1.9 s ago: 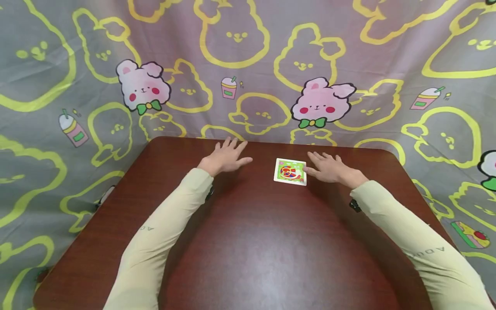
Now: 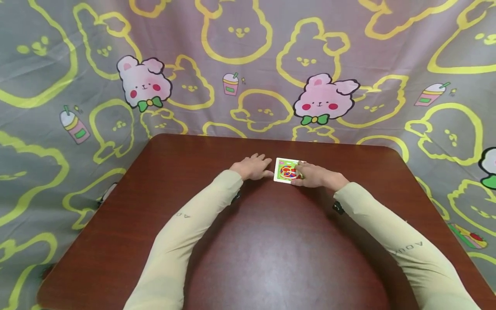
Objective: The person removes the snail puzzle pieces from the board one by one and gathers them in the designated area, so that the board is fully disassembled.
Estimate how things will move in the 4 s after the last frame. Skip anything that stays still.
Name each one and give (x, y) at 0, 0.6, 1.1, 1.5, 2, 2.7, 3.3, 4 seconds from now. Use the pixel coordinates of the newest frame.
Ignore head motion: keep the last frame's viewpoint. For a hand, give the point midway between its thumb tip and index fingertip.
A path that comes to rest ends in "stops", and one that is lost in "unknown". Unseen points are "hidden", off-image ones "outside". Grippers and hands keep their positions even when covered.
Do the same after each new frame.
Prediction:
snail puzzle board: (290, 171) (285, 179) (282, 184) (280, 189) (277, 197) stops
left hand: (272, 167) (274, 176) (273, 183) (270, 190) (266, 197) stops
right hand: (293, 174) (287, 183) (285, 190) (284, 196) (281, 204) (275, 190) (270, 190) (269, 191)

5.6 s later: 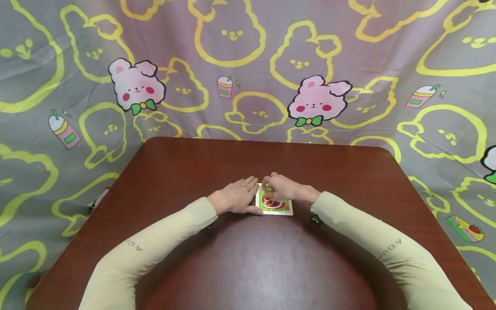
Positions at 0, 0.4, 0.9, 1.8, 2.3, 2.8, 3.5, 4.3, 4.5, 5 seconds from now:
green and pink puzzle piece: (264, 189) (264, 189) (264, 189) (264, 189) (265, 187) (266, 187) (271, 183) (291, 181) (296, 182) (313, 184)
right hand: (264, 193) (263, 193) (266, 188) (263, 187) (263, 192) (263, 191) (267, 187) (287, 183) (295, 182) (311, 183)

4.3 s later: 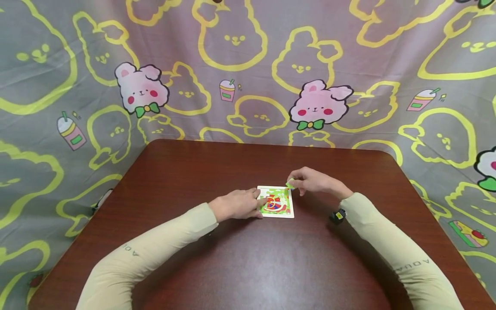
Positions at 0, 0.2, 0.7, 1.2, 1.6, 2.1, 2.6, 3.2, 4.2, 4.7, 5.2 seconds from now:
green and pink puzzle piece: (291, 183) (297, 185) (314, 187) (318, 187) stops
right hand: (288, 185) (296, 185) (312, 186) (316, 188) (316, 186) (312, 186) (301, 183) (291, 186) (275, 193) (275, 198) (276, 197)

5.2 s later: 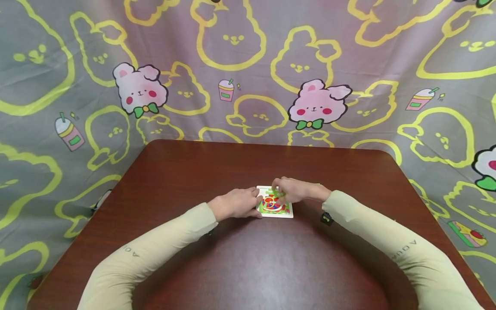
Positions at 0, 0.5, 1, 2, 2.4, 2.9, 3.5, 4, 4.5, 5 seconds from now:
green puzzle piece with red marks: (274, 192) (274, 192) (274, 191) (274, 193) (275, 191) (282, 189) (297, 185) (310, 185) (322, 183) (329, 187)
right hand: (275, 197) (274, 195) (275, 194) (274, 197) (275, 197) (284, 192) (298, 188) (314, 187) (324, 185) (331, 187)

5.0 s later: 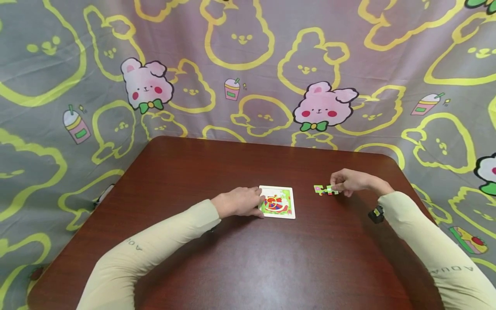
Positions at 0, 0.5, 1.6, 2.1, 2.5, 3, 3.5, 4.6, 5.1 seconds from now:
right hand: (334, 190) (336, 189) (322, 183) (308, 182) (302, 186) (292, 193) (287, 195) (290, 202) (286, 196)

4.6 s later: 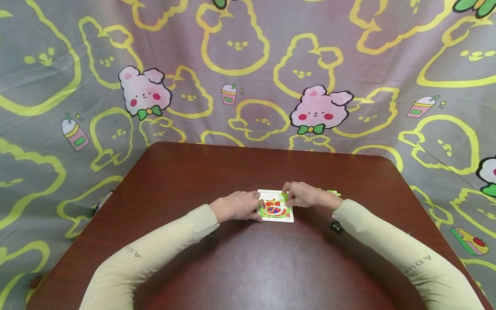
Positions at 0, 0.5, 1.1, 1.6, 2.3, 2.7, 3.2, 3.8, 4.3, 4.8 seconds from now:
green and white puzzle piece: (285, 196) (285, 196) (285, 195) (287, 194) (305, 184) (320, 182) (333, 185) (342, 191) (348, 195) (348, 194)
right hand: (289, 204) (285, 199) (286, 196) (288, 192) (307, 186) (321, 183) (333, 185) (342, 191) (348, 193) (349, 193)

